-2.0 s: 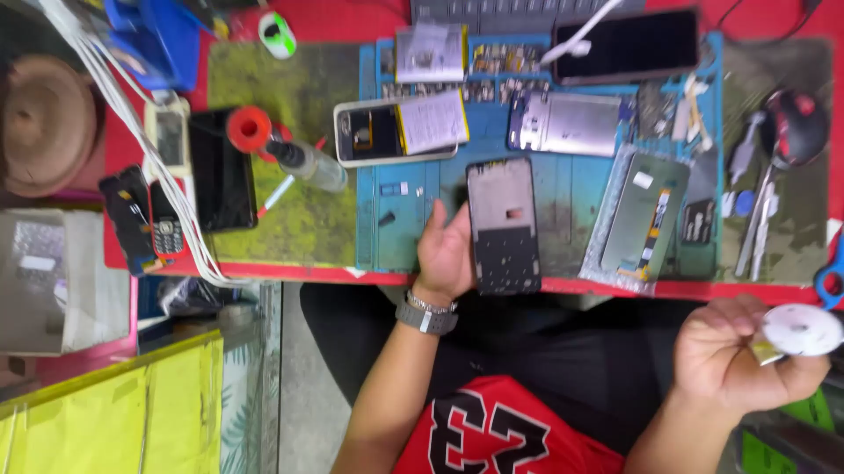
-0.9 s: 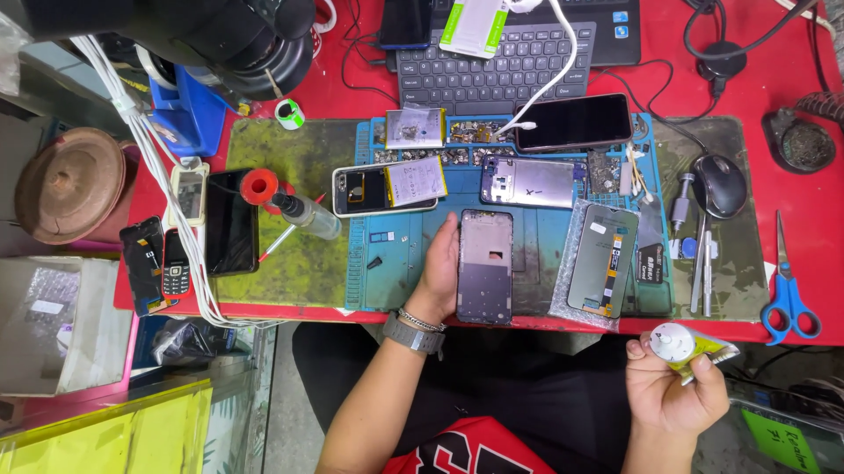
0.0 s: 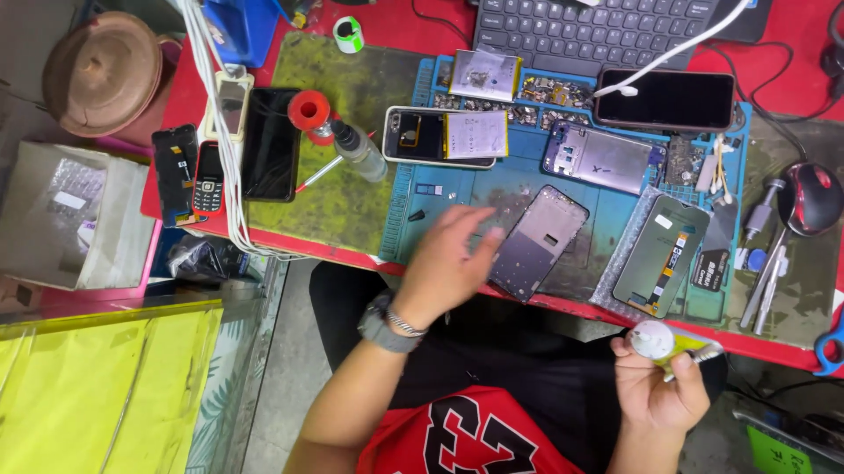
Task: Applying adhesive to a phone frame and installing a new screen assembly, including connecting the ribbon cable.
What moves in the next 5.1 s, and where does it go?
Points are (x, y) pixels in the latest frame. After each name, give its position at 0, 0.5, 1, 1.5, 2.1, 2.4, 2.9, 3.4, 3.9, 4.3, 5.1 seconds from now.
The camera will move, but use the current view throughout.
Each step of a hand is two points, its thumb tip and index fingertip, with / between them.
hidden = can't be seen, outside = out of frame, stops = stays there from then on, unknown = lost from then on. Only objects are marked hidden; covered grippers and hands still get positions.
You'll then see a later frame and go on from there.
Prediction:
yellow adhesive tube: (670, 346) (614, 336) (600, 319) (602, 329) (600, 333) (593, 345) (585, 339) (568, 335) (565, 337) (563, 341) (557, 337)
small black tube cap: (417, 216) (422, 227) (529, 310) (536, 317) (537, 317) hidden hidden hidden (525, 326) (506, 329) hidden
left hand: (497, 233)/(493, 210) (425, 229)/(427, 215) (533, 318)/(536, 307) (550, 325)/(546, 314) (546, 323)/(543, 314) (548, 330)/(545, 328) (540, 335)/(558, 322) (530, 336)/(541, 329) (532, 340)/(537, 319) (533, 349)/(534, 296) (527, 340)/(532, 326)
right hand: (680, 356)/(663, 333) (617, 347)/(616, 320) (610, 332)/(594, 295) (607, 341)/(603, 322) (601, 343)/(602, 323) (583, 358)/(593, 332) (581, 354)/(585, 326) (569, 345)/(569, 323) (561, 349)/(567, 325) (559, 351)/(561, 328) (555, 348)/(558, 326)

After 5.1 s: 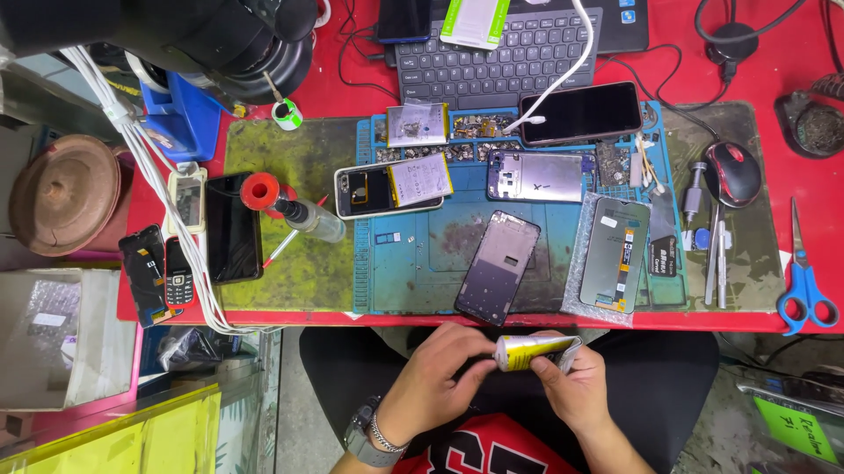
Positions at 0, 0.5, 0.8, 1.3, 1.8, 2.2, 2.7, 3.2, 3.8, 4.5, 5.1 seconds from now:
phone frame, grey and black: (497, 267) (497, 267) (497, 267) (497, 267) (497, 267) (493, 271) (490, 283) (487, 278) (466, 300) (480, 302) (476, 316)
yellow adhesive tube: (534, 352) (531, 353) (527, 357) (539, 372) (768, 275) stops
new screen assembly with orange ribbon cable: (615, 254) (615, 254) (615, 254) (615, 254) (615, 254) (615, 254) (615, 253) (622, 256) (643, 280) (642, 290) (625, 304)
left hand: (494, 363)/(497, 349) (484, 363)/(494, 352) (485, 364)/(492, 350) (508, 392)/(513, 381) (510, 337)/(456, 279) (501, 327)/(450, 276) (512, 317)/(462, 259) (515, 302)/(468, 244) (448, 310)/(471, 250) (476, 320)/(475, 261) (466, 329)/(474, 285)
right hand: (537, 362)/(536, 339) (534, 361)/(531, 342) (528, 365)/(527, 348) (535, 372)/(529, 334) (771, 283)/(799, 283) (775, 293)/(828, 297) (577, 288)/(642, 266) (594, 293)/(659, 262) (671, 306)/(649, 273) (679, 312)/(637, 275) (633, 346)/(623, 294)

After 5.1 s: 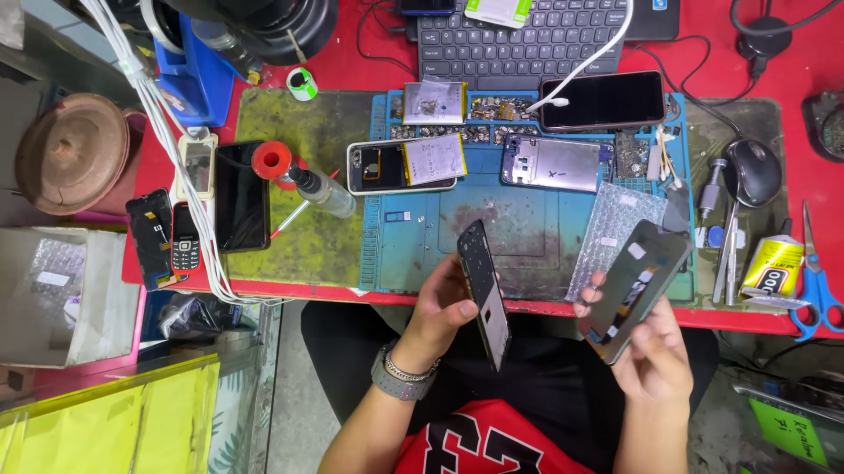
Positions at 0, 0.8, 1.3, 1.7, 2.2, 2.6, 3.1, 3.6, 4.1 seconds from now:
phone frame, grey and black: (484, 294) (486, 294) (492, 298) (494, 301) (507, 310) (510, 317) (509, 311) stops
new screen assembly with orange ribbon cable: (634, 291) (554, 310) (527, 320) (526, 320) (587, 307) (605, 303) (578, 314) (563, 309) (554, 311)
left hand: (475, 304)/(484, 263) (480, 314)/(494, 267) (491, 324)/(498, 261) (494, 331)/(497, 264) (507, 338)/(510, 273) (512, 342)/(515, 278) (509, 336)/(510, 274) stops
right hand: (639, 332)/(632, 281) (559, 375)/(566, 318) (539, 380)/(549, 314) (537, 379)/(549, 313) (559, 358)/(580, 290) (583, 349)/(594, 279) (555, 369)/(569, 298) (544, 362)/(558, 295) (539, 366)/(550, 300)

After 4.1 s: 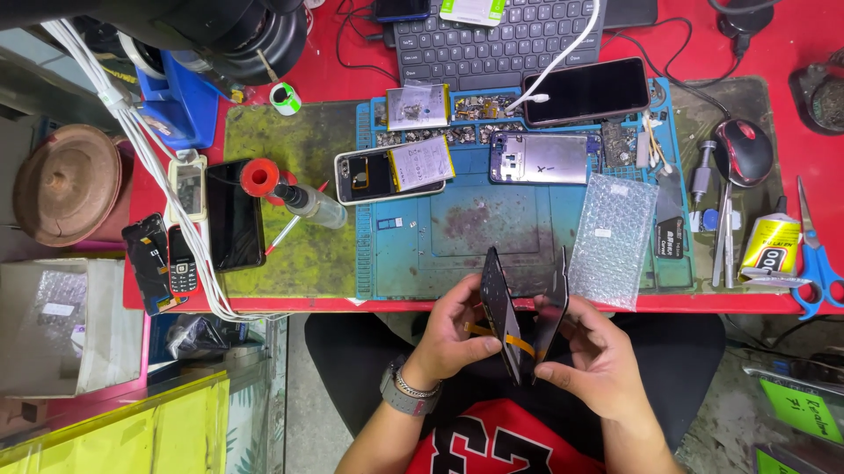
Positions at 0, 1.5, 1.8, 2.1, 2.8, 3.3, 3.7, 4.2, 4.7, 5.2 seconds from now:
new screen assembly with orange ribbon cable: (550, 311) (559, 309) (558, 308) (557, 311) (556, 313) (556, 313) (555, 313) (555, 314) (554, 308) (518, 293)
right hand: (538, 368)/(545, 299) (544, 367)/(554, 296) (541, 368)/(553, 295) (541, 368)/(551, 297) (542, 368)/(552, 298) (541, 370)/(551, 300) (541, 371)/(551, 299) (542, 372)/(551, 300) (531, 376)/(548, 304) (507, 357)/(524, 279)

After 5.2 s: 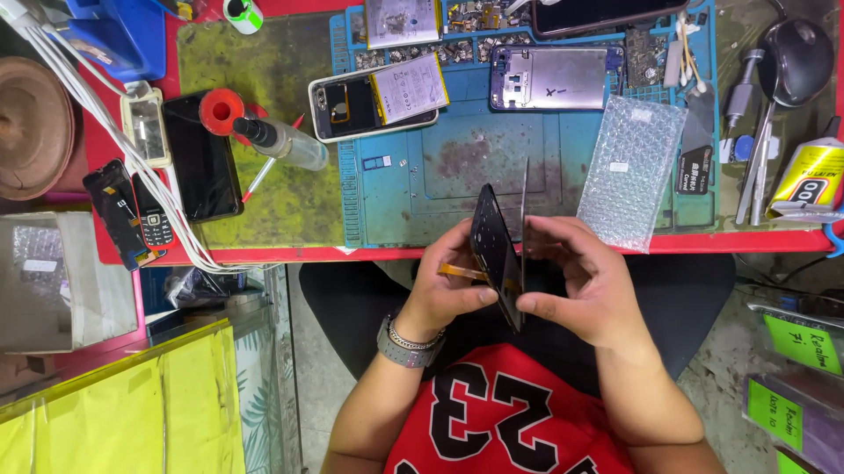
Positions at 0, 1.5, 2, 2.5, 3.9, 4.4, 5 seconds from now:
phone frame, grey and black: (496, 255) (437, 207) stops
new screen assembly with orange ribbon cable: (524, 237) (472, 205) (468, 206) stops
left hand: (507, 299)/(503, 228) (443, 231)/(449, 194) (439, 230)/(445, 196) (440, 232)/(444, 196) (440, 226)/(446, 197) (441, 225)/(447, 196) (447, 220)/(451, 192)
right hand: (511, 306)/(531, 222) (468, 260)/(487, 200) (464, 261)/(483, 203) (462, 262)/(483, 202) (466, 260)/(487, 202) stops

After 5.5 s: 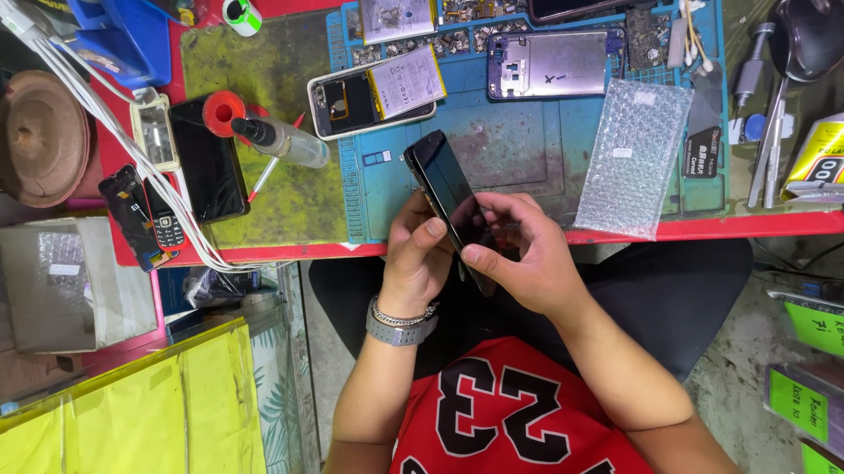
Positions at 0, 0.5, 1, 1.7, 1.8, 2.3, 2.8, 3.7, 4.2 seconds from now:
phone frame, grey and black: (435, 208) (439, 214) (452, 218) (453, 187) (456, 188) (458, 189) (458, 191) (489, 180) (497, 189)
new screen assembly with orange ribbon cable: (454, 207) (453, 210) (461, 214) (453, 187) (456, 188) (458, 189) (458, 191) (489, 180) (497, 189)
left hand: (445, 219)/(449, 190) (441, 221)/(447, 195) (444, 221)/(460, 200) (415, 174)/(453, 151) (420, 176)/(448, 151) (420, 176)/(449, 154) (424, 180)/(453, 158) (444, 165)/(456, 155) (447, 167)/(458, 177)
right hand: (457, 254)/(477, 198) (454, 259)/(477, 200) (452, 263)/(484, 209) (516, 206)/(505, 236) (500, 216)/(485, 241) (477, 233)/(493, 257) (479, 238)/(493, 256) (523, 213)/(529, 230) (546, 213)/(541, 235)

